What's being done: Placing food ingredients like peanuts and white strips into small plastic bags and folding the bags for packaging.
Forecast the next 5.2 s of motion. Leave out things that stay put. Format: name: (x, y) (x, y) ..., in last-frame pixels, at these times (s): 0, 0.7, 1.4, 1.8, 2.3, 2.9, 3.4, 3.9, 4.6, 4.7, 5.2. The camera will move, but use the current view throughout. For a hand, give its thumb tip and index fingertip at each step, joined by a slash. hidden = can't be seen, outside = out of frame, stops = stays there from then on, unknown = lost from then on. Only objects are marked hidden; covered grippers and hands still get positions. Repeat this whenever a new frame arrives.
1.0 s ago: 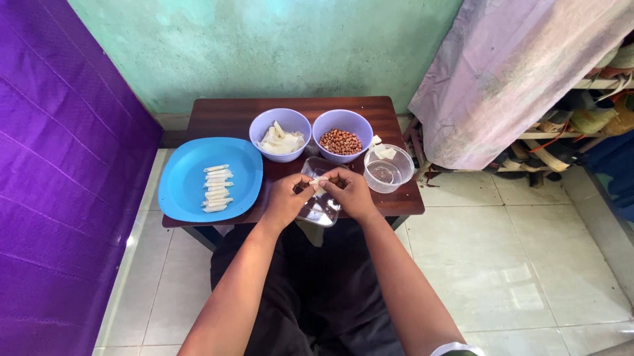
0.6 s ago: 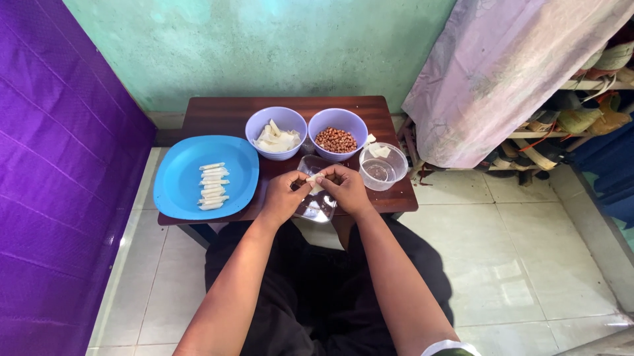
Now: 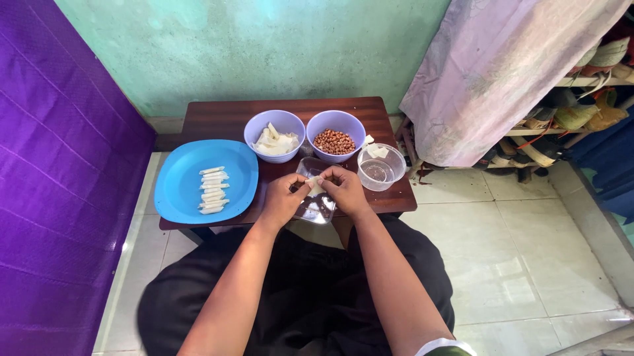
small white wrapper square: (315, 186) (314, 187) (316, 187) (315, 187) (311, 197) (310, 198) (311, 194) (312, 197) (315, 200) (317, 200) (313, 194)
right hand: (319, 182)/(318, 178) (322, 184)/(320, 178) (321, 184)/(321, 179) (321, 185)/(319, 177) (317, 183)/(317, 178) (318, 187)/(319, 176) (322, 186)/(322, 174) (323, 190)/(323, 179) (326, 195)/(326, 181) (328, 194)/(327, 181) (330, 188)/(328, 179)

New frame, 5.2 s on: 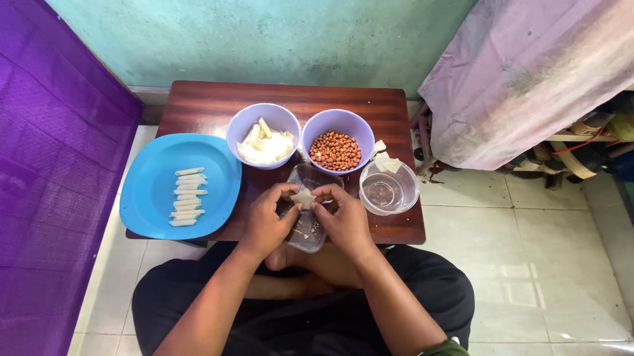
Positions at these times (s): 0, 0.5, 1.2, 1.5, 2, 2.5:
left hand: (302, 207)/(299, 188) (298, 209)/(300, 199) (296, 211)/(303, 198) (296, 215)/(302, 208) (325, 162)/(331, 159) (330, 153)/(329, 159)
right hand: (315, 207)/(314, 196) (313, 205)/(310, 196) (311, 206)/(309, 194) (315, 207)/(311, 197) (349, 156)/(346, 156) (351, 153)/(354, 158)

